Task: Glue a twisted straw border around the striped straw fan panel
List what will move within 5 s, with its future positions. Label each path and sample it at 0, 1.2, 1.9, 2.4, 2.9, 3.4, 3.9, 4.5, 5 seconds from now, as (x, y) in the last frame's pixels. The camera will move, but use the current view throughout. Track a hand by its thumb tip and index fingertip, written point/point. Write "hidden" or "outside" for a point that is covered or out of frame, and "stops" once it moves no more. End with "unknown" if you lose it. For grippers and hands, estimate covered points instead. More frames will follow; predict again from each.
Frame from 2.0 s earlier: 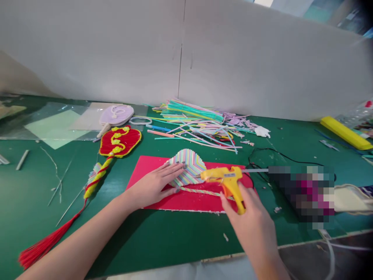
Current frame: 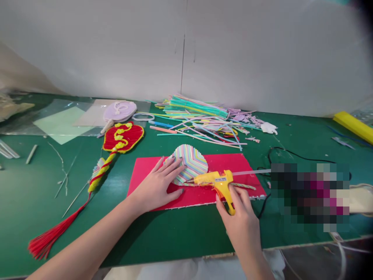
yellow hot glue gun: (219, 182) (239, 173) (240, 171) (237, 164) (229, 161) (223, 158) stops
striped straw fan panel: (190, 163) (189, 158) (190, 153) (189, 152) stops
twisted pastel straw strip: (205, 184) (209, 182) (209, 168) (208, 162) (201, 157) (198, 156) stops
left hand: (181, 189)/(187, 167) (172, 172)/(186, 168) (174, 167)/(179, 167) stops
right hand: (221, 197)/(226, 184) (236, 187)/(241, 180) (235, 186)/(241, 181) (231, 179)/(239, 172) (225, 175)/(235, 163) (221, 173)/(228, 160) stops

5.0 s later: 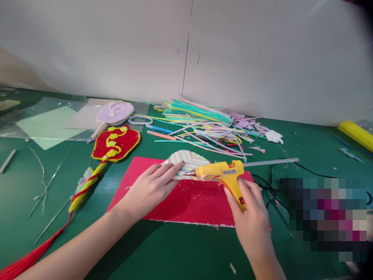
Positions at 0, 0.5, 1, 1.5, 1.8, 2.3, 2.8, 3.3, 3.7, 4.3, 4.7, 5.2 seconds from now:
yellow hot glue gun: (227, 173) (233, 174) (236, 174) (238, 174) (239, 174) (241, 173) (238, 174) (237, 175) (240, 176) (268, 170) (255, 169) (253, 173)
striped straw fan panel: (188, 163) (187, 163) (187, 164) (188, 164) (188, 164) (188, 164) (188, 164) (188, 165) (188, 165) (186, 170) (179, 178) (180, 176)
twisted pastel straw strip: (199, 178) (200, 177) (201, 177) (201, 177) (201, 177) (202, 178) (202, 179) (202, 179) (202, 179) (208, 186) (204, 208) (195, 206)
left hand: (174, 182)/(174, 182) (173, 182)/(174, 182) (174, 182)/(173, 183) (174, 183)/(173, 183) (174, 183)/(173, 183) (174, 184)/(174, 184) (173, 184)/(173, 184) (174, 185)/(173, 185) (174, 184)/(173, 185) (169, 190)/(170, 190) (156, 208)/(170, 208) (177, 202)/(182, 194)
right hand: (229, 193)/(232, 176) (233, 193)/(237, 176) (236, 193)/(242, 176) (236, 193)/(244, 177) (233, 191)/(245, 178) (230, 190)/(247, 179) (237, 192)/(244, 178) (237, 192)/(243, 177) (240, 194)/(247, 179) (255, 184)/(266, 180) (249, 178)/(260, 175) (200, 201)/(201, 196)

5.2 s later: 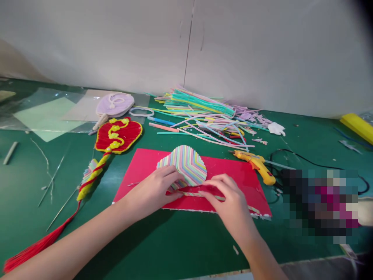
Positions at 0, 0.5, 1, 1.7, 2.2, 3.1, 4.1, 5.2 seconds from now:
twisted pastel straw strip: (199, 194) (196, 192) (195, 191) (196, 190) (196, 190) (197, 190) (194, 188) (194, 186)
right hand: (204, 190)/(205, 185) (198, 192)/(200, 195) (197, 192)/(198, 194) (198, 191)/(198, 196) (197, 190)/(197, 193) (198, 190)/(194, 186) (196, 189)/(191, 184) (197, 188)/(191, 183)

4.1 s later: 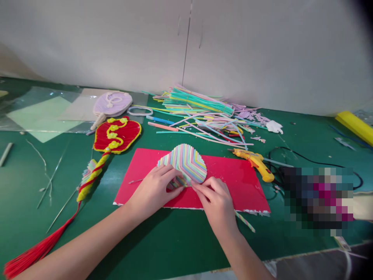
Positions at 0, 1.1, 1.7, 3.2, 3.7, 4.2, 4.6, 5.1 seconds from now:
left hand: (181, 186)/(183, 181) (176, 187)/(189, 183) (173, 181)/(176, 181) (183, 181)/(177, 179) (187, 178)/(176, 176) (186, 181)/(178, 174) stops

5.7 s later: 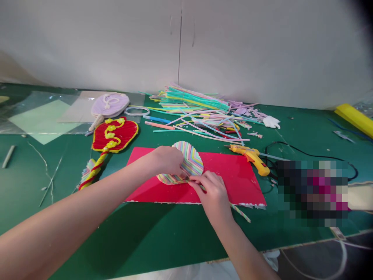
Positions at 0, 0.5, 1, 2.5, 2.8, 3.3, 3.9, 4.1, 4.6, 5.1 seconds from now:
left hand: (186, 177)/(175, 172) (185, 176)/(176, 171) (180, 177)/(173, 175) (169, 177)/(173, 177) (170, 178)/(171, 175) (173, 178)/(172, 175) (178, 176)/(174, 172) (180, 177)/(175, 173) (183, 177)/(173, 174) (180, 178)/(173, 174)

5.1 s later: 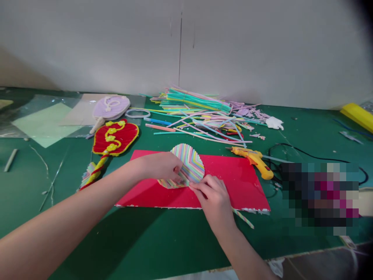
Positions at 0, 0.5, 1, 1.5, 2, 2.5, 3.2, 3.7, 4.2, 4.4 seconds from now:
left hand: (181, 181)/(173, 178) (176, 179)/(175, 178) (166, 180)/(168, 179) (160, 166)/(163, 169) (152, 173)/(160, 176) (152, 176)/(161, 180) (151, 176)/(161, 179) (174, 174)/(176, 177) (181, 177)/(185, 178) (179, 179)/(183, 179)

